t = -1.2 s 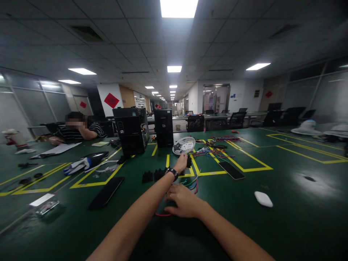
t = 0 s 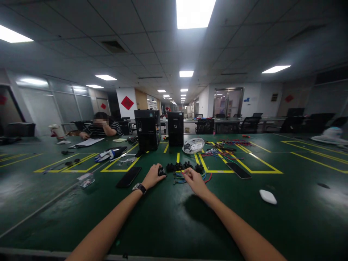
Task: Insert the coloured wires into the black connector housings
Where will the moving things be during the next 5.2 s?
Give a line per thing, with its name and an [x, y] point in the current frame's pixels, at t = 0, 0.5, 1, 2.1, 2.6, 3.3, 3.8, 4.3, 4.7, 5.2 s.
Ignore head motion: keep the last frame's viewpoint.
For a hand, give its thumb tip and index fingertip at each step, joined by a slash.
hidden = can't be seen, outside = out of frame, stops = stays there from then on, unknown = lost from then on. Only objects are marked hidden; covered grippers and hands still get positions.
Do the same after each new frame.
black connector housing: [162, 171] [162, 178] [165, 175] [163, 176] [154, 154] hidden hidden [160, 165] stops
black connector housing: [170, 167] [170, 167] [170, 167] [170, 167] [170, 167] [170, 168] [164, 167] [167, 172] [168, 173] [162, 172]
red wire: [208, 179] [201, 186] [201, 186] [197, 188] [204, 190] [207, 187] stops
teal wire: hidden [186, 177] [186, 177] [186, 177] [186, 177] [178, 172] [178, 173] [172, 178] [171, 179] [167, 180]
left hand: [164, 176]/[163, 169] [173, 184]/[167, 174] [172, 183]/[169, 171] [158, 168]/[162, 166] [148, 150]/[152, 149] [169, 163]/[169, 159] [170, 171]/[165, 162] [173, 180]/[165, 163] [171, 177]/[169, 166] [165, 168]/[164, 163]
right hand: [184, 175]/[182, 175] [176, 183]/[173, 177] [176, 184]/[170, 178] [168, 192]/[165, 197] [175, 185]/[172, 186] [182, 183]/[181, 185] [181, 176]/[178, 176] [176, 180]/[171, 177] [175, 183]/[170, 181] [172, 185]/[169, 183]

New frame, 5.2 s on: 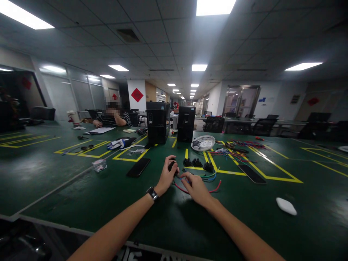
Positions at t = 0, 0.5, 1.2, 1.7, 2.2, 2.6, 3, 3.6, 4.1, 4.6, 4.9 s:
black connector housing: [173, 167] [164, 162] hidden hidden hidden hidden hidden hidden hidden hidden [179, 162]
black connector housing: [187, 162] [187, 162] [187, 162] [187, 162] [186, 157] [177, 162] [175, 166] [178, 169] [175, 168] [174, 166] [172, 165]
yellow-green wire: [210, 175] [210, 175] [197, 178] [186, 181] [191, 173] [188, 169] [185, 171] [184, 172] [183, 173] [183, 176] [179, 177]
teal wire: [180, 176] [183, 175] [189, 184] [189, 184] [189, 184] hidden hidden hidden hidden hidden hidden
left hand: [177, 164]/[176, 158] [154, 154]/[156, 154] [180, 153]/[181, 155] [185, 155]/[185, 154] [190, 163]/[189, 155] [183, 168]/[176, 159] [182, 174]/[176, 161] [177, 173]/[178, 162] [181, 171]/[177, 163] [180, 168]/[176, 159] [170, 159]/[172, 157]
right hand: [183, 181]/[180, 178] [186, 176]/[182, 176] [196, 180]/[194, 176] [193, 181]/[193, 183] [195, 174]/[192, 175] [194, 174]/[188, 165] [189, 179]/[183, 171] [190, 180]/[183, 172] [188, 183]/[180, 176] [187, 180]/[181, 176] [185, 179]/[179, 180]

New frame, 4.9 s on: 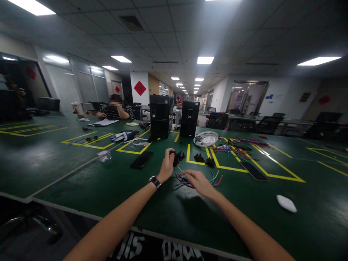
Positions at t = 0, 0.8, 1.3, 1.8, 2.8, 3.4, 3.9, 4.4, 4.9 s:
black connector housing: [175, 159] [167, 142] [192, 156] hidden hidden hidden hidden hidden hidden
black connector housing: [199, 158] [199, 158] [199, 158] [198, 158] [184, 155] stops
yellow-green wire: [182, 170] [178, 175] [187, 186] stops
blue wire: hidden hidden hidden [203, 164] [198, 158] [196, 165] [197, 166] [196, 168] [195, 168]
left hand: [174, 153]/[175, 151] [166, 134]/[168, 137] [193, 151]/[193, 154] [200, 155]/[198, 153] [190, 158]/[184, 150] [181, 149]/[184, 149] [181, 149]/[183, 148] [184, 151]/[184, 150] [190, 158]/[185, 150]
right hand: [187, 173]/[181, 173] [185, 179]/[182, 181] [196, 179]/[194, 177] [202, 165]/[200, 166] [202, 162]/[200, 164] [196, 166]/[194, 169] [197, 168]/[195, 167] [196, 170]/[193, 168] [196, 170]/[194, 169]

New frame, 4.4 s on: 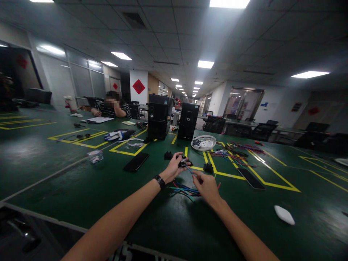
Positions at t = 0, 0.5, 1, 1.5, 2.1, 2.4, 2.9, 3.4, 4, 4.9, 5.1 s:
black connector housing: [184, 162] [183, 160] [184, 161] [184, 162] [184, 161] [181, 161] [172, 149] [194, 157] [198, 167] [177, 155] [178, 162]
blue wire: [194, 174] [192, 174] [193, 175] [194, 173] [192, 175] [186, 175] [178, 199] stops
blue wire: hidden hidden hidden hidden hidden hidden hidden [212, 180] [212, 180] [199, 167] [207, 184]
left hand: [182, 155]/[182, 154] [188, 163]/[183, 154] [188, 164]/[184, 155] [184, 158]/[183, 156] [190, 164]/[186, 156] [183, 155]/[185, 159] [167, 138]/[171, 142] [195, 152]/[197, 153] [202, 157]/[203, 155] [182, 162]/[175, 153] [182, 168]/[176, 158]
right hand: [193, 176]/[191, 173] [194, 176]/[191, 174] [194, 176]/[191, 173] [196, 175]/[193, 172] [193, 177]/[190, 175] [190, 179]/[187, 182] [181, 191]/[181, 190] [188, 189]/[182, 185] [192, 187]/[184, 185] [202, 168]/[200, 170] [203, 167]/[200, 167]

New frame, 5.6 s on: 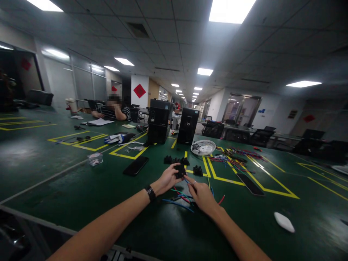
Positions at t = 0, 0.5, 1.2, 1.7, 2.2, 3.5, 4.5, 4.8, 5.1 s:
black connector housing: [168, 159] [168, 159] [168, 159] [168, 159] [168, 159] [168, 159] [164, 165] [164, 166] [169, 162]
black connector housing: [179, 170] [180, 170] [176, 164] [176, 167] [155, 154] [197, 170] stops
blue wire: [188, 182] [189, 184] [185, 180] [183, 180] [188, 165] [192, 180] stops
black wire: hidden hidden hidden hidden hidden hidden [214, 203] [210, 199] [202, 175]
left hand: [179, 172]/[180, 164] [184, 177]/[181, 162] [182, 171]/[178, 157] [177, 162]/[181, 162] [154, 147]/[158, 147] [202, 156]/[200, 155] [164, 170]/[167, 162] [166, 171]/[163, 157] [174, 167]/[169, 156]
right hand: [189, 185]/[184, 176] [188, 185]/[182, 177] [188, 184]/[182, 179] [189, 184]/[181, 181] [191, 171]/[188, 167] [203, 209]/[202, 205] [220, 209]/[210, 204] [213, 205]/[212, 203] [203, 177]/[203, 177]

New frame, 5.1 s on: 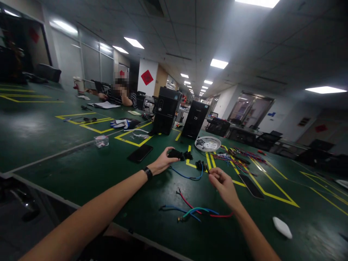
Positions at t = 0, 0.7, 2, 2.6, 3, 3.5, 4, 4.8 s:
black connector housing: [174, 154] [181, 165] [183, 169] [180, 167] [179, 163] [166, 152] [164, 153] [169, 153]
red wire: [188, 204] [188, 204] [188, 204] [188, 204] [188, 204] [188, 204] [188, 204] [193, 194]
black wire: [208, 173] [195, 180] [195, 180] [191, 184] [187, 174] [173, 162] [185, 166] hidden
left hand: [179, 160]/[175, 148] [188, 179]/[190, 165] [190, 180]/[191, 165] [190, 172]/[187, 163] [178, 153]/[183, 157] [164, 145]/[170, 148] [164, 144]/[168, 148] [185, 161]/[185, 153]
right hand: [209, 175]/[209, 174] [197, 185]/[193, 178] [197, 185]/[195, 177] [191, 187]/[187, 177] [189, 178]/[184, 179] [175, 163]/[174, 170] [189, 168]/[187, 170] [187, 173]/[187, 174]

